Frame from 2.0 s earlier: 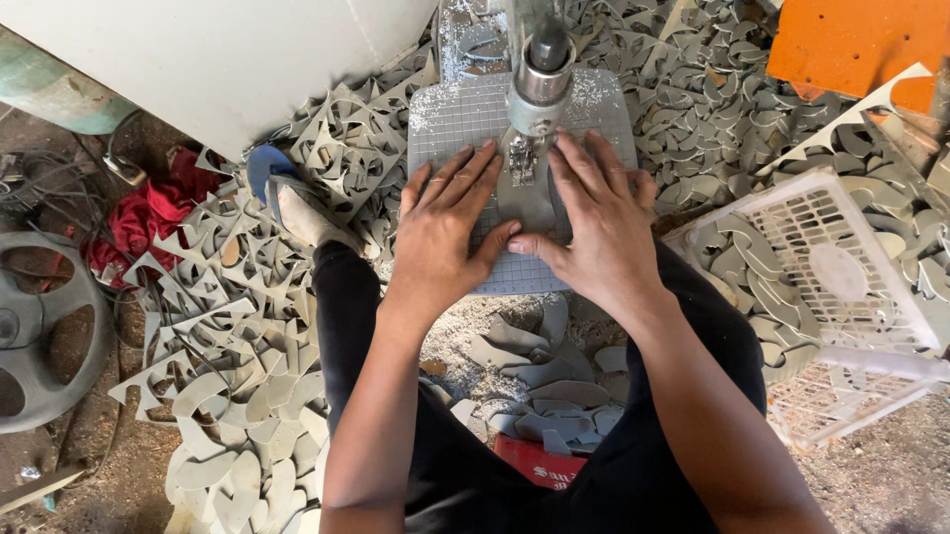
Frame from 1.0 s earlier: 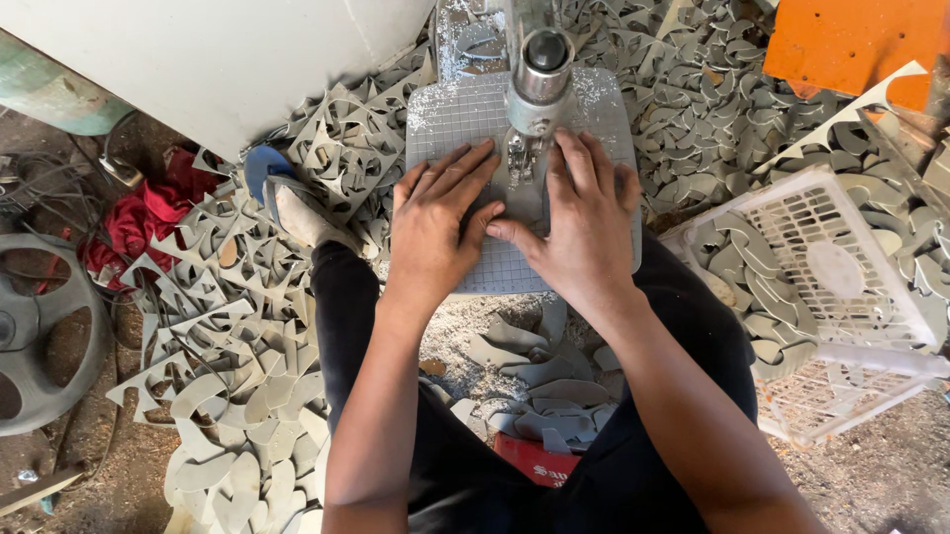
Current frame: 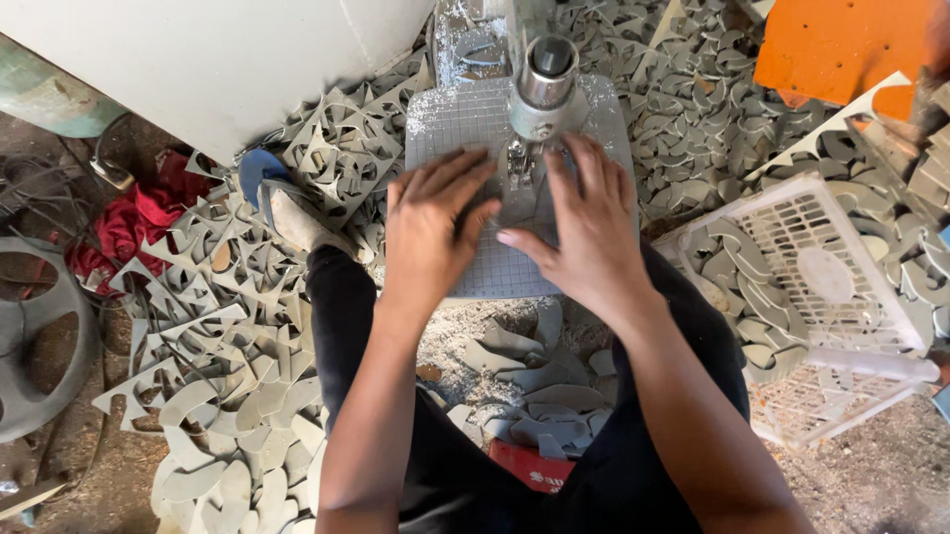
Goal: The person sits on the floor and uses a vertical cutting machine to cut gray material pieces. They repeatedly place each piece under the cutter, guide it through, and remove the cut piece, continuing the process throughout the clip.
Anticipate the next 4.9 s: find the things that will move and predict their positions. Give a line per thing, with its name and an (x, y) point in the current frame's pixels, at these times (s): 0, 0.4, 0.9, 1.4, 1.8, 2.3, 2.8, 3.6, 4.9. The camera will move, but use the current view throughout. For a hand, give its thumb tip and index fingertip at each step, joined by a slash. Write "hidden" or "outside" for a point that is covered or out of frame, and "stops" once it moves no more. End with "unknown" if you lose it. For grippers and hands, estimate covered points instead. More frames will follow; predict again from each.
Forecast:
curved gray material piece: (520, 199) (519, 193) (518, 185) (515, 175) (512, 165) (510, 153) (506, 137) (454, 152) hidden
left hand: (499, 206)/(491, 162) (516, 220)/(495, 172) (510, 211)/(497, 166) (510, 206)/(496, 161) (507, 199)/(495, 157) (506, 193)/(497, 151) (509, 184)/(504, 142) (472, 219)/(446, 194) (489, 223)/(489, 216)
right hand: (500, 240)/(555, 148) (534, 225)/(547, 166) (536, 223)/(547, 166) (538, 214)/(547, 161) (537, 213)/(549, 161) (535, 209)/(549, 155) (537, 208)/(554, 156) (657, 148)/(702, 89) (498, 348)/(507, 318)

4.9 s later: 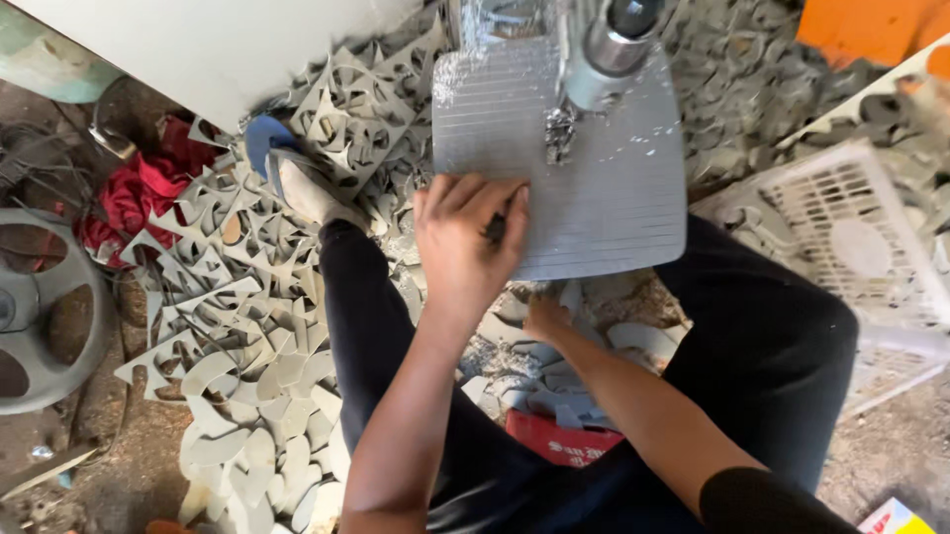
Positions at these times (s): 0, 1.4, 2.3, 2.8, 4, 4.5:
curved gray material piece: hidden (610, 225) (553, 209) (560, 195) (560, 174) (560, 173)
left hand: (521, 196)/(522, 189) (547, 241)/(527, 198) (535, 227)/(496, 166) (544, 232)/(509, 183) (549, 211)/(513, 166) (540, 204)/(513, 151)
right hand: (518, 323)/(527, 292) (656, 234)/(652, 190) (586, 251)/(591, 199) (606, 217)/(612, 169) (606, 186)/(608, 142) (602, 187)/(610, 149)

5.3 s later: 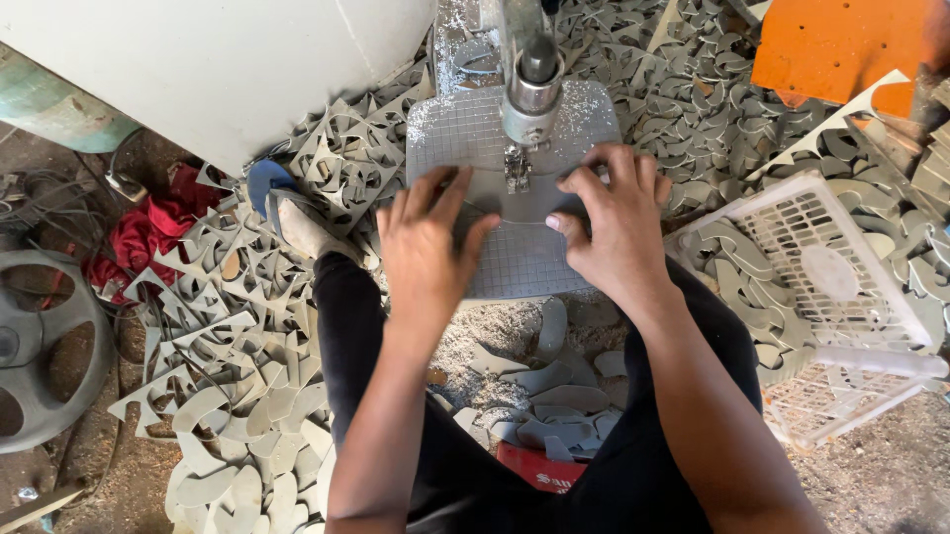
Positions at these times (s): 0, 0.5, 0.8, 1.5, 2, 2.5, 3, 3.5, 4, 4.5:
left hand: (498, 224)/(466, 173) (523, 225)/(470, 177) (532, 220)/(471, 167) (524, 214)/(481, 144) (523, 222)/(488, 160) (517, 219)/(494, 159) (510, 206)/(502, 147) (511, 200)/(502, 141) (504, 209)/(490, 159) (520, 239)/(491, 179)
right hand: (558, 223)/(566, 194) (543, 225)/(570, 195) (544, 230)/(569, 200) (548, 248)/(580, 203) (533, 245)/(572, 215) (545, 257)/(569, 223) (530, 254)/(556, 176) (521, 248)/(555, 155) (512, 248)/(549, 167) (526, 257)/(549, 178)

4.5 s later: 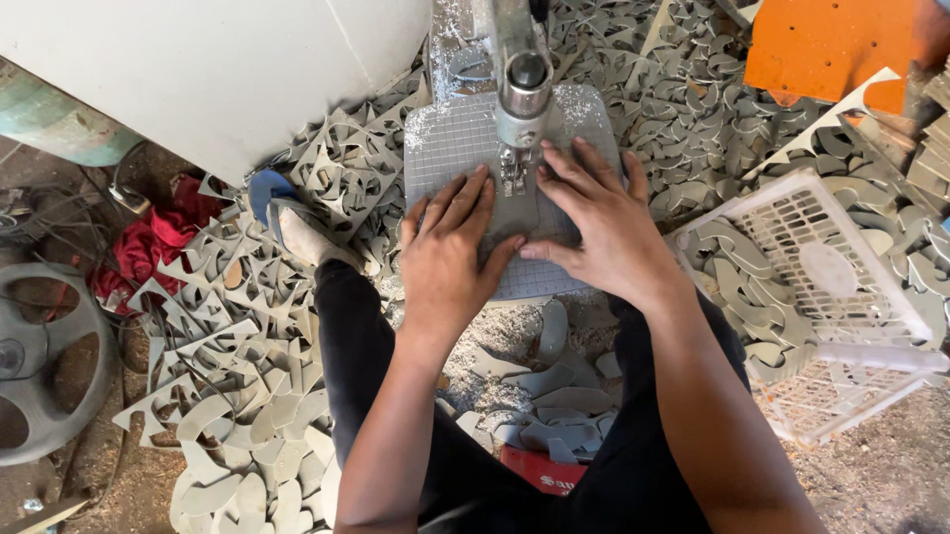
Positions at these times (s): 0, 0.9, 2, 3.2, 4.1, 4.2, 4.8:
curved gray material piece: (518, 206) (517, 196) (516, 185) (513, 170) (510, 147) (510, 145) (502, 115)
left hand: (516, 242)/(487, 183) (509, 228)/(488, 179) (505, 215)/(488, 171) (502, 203)/(487, 164) (502, 188)/(496, 143) (504, 186)/(498, 141) (496, 146)/(487, 109)
right hand: (523, 260)/(544, 181) (548, 218)/(545, 174) (549, 215)/(545, 172) (548, 211)/(550, 168) (547, 211)/(553, 166) (547, 209)/(552, 164) (538, 192)/(545, 135)

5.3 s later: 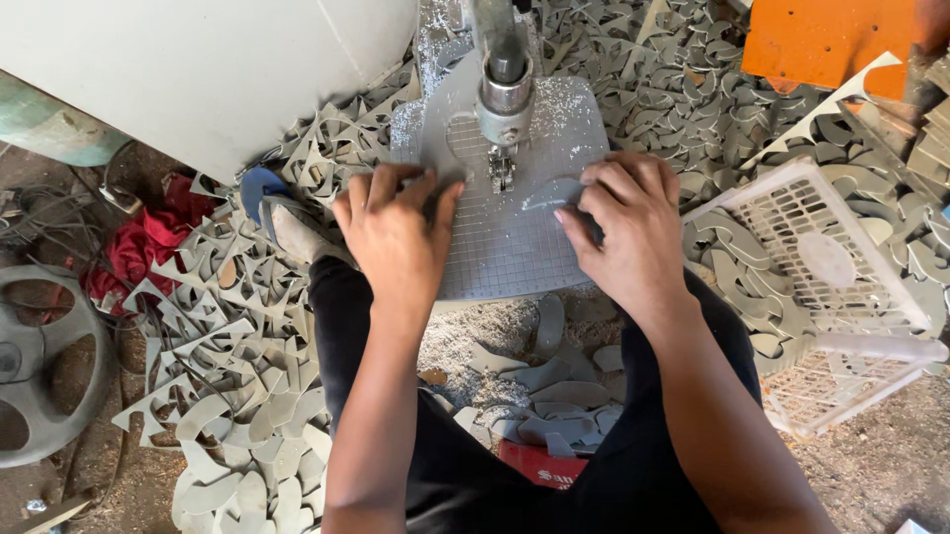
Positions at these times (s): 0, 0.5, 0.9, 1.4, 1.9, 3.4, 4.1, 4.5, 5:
curved gray material piece: (442, 131) (429, 192) (474, 237) (781, 269) hidden hidden hidden hidden hidden
small gray offcut: (561, 196) (645, 156) hidden hidden hidden hidden hidden hidden hidden
curved gray material piece: hidden hidden hidden hidden hidden (541, 235) (518, 214) (515, 209) (515, 207)
left hand: (459, 187)/(433, 176) (477, 250)/(449, 248) (478, 269)/(486, 251) (487, 215)/(472, 180) (471, 215)/(464, 189) (508, 269)/(488, 221) (495, 247)/(473, 204) (495, 239)/(472, 195) (496, 235)/(471, 193)
right hand: (563, 215)/(588, 215) (629, 144)/(639, 139) (517, 301)/(522, 242) (782, 331)/(824, 281) (497, 354)/(519, 342) (604, 243)/(606, 202) (550, 233)/(556, 203) (547, 225)/(555, 198) (545, 221)/(553, 194)

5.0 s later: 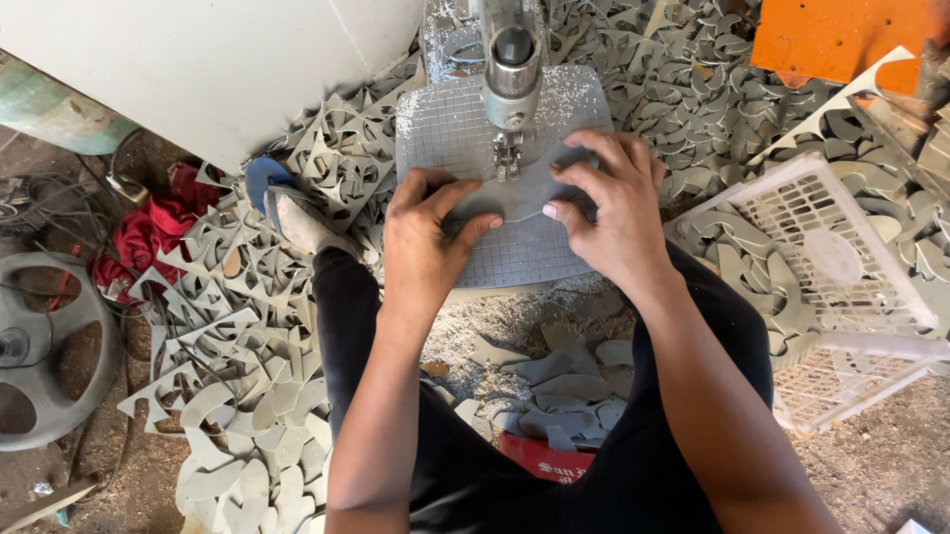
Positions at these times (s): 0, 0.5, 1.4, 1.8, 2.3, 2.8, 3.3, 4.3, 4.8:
left hand: (500, 224)/(476, 181) (496, 220)/(478, 173) (505, 219)/(468, 162) (507, 215)/(475, 168) (506, 213)/(469, 162) (504, 207)/(472, 156) (527, 202)/(467, 148) (537, 198)/(482, 111) (523, 215)/(476, 159)
right hand: (550, 211)/(558, 183) (547, 210)/(559, 183) (561, 202)/(574, 183) (550, 199)/(575, 185) (551, 211)/(564, 168) (554, 206)/(568, 178) (548, 204)/(566, 182) (541, 220)/(572, 168) (545, 229)/(571, 177)

